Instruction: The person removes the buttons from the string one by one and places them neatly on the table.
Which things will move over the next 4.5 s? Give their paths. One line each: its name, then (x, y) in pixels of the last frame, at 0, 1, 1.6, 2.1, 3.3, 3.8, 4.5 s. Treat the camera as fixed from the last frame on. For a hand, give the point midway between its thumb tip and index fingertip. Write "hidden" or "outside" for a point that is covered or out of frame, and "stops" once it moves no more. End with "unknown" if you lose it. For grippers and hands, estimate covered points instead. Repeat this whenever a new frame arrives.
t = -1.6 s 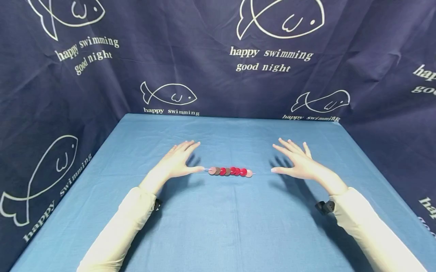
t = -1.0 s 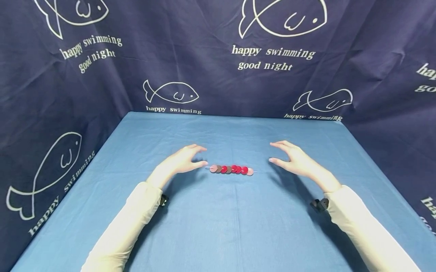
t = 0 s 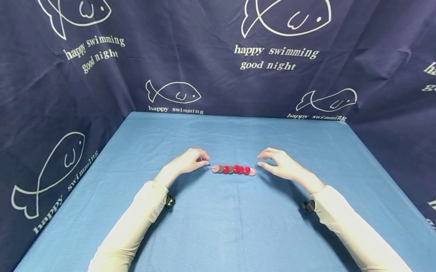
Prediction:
right hand: (263, 162) (257, 166) (255, 172) stops

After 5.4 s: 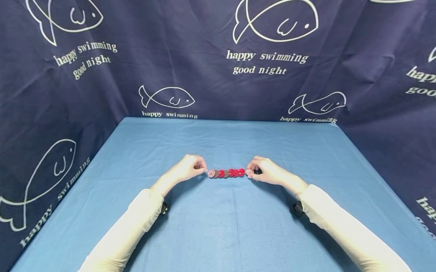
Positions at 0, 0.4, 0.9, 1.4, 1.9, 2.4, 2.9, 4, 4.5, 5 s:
pink button: (249, 174) (252, 173) (255, 173) (257, 173) (259, 172) (261, 173) (262, 173) (262, 173) (261, 174) hidden
right hand: (253, 174) (256, 173) (258, 174) (261, 174) (263, 174) (265, 174) (265, 175) (265, 174) (263, 169) (255, 169)

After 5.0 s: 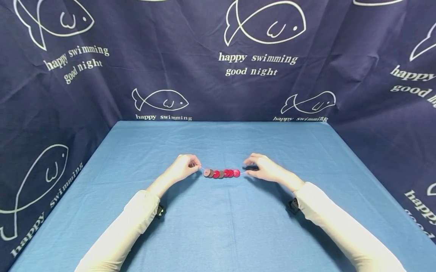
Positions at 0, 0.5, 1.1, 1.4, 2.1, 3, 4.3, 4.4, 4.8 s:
right hand: (249, 169) (243, 170) (239, 172) (238, 173) (237, 176) (237, 176) (241, 173) stops

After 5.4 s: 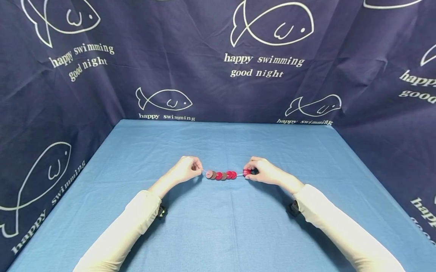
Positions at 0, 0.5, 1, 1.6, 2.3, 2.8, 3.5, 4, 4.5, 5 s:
red button: (247, 172) (248, 173) (251, 173) (253, 172) (256, 172) (258, 172) (264, 171) (269, 172) stops
right hand: (249, 175) (251, 176) (253, 175) (256, 175) (257, 174) (260, 173) (267, 172) (273, 173) stops

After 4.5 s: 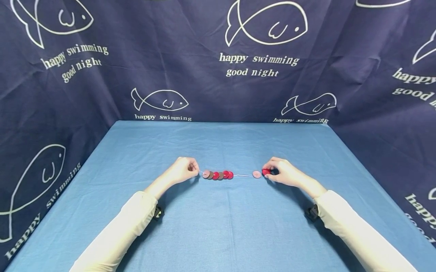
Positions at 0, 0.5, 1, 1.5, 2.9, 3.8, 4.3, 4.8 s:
right hand: (269, 173) (268, 174) (268, 175) (268, 175) (265, 168) (251, 165) (244, 167) (237, 168)

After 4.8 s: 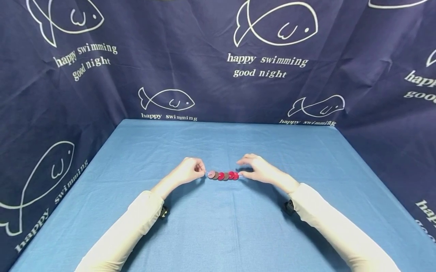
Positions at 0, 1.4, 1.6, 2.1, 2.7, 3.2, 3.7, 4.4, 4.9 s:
red button: (236, 176) (235, 175) (236, 174) (235, 175) (236, 173) (237, 173) (239, 173) (242, 172) (244, 172)
right hand: (243, 169) (237, 179) (237, 179) (237, 180) (237, 176) (240, 176) (242, 175) (245, 175) (248, 175)

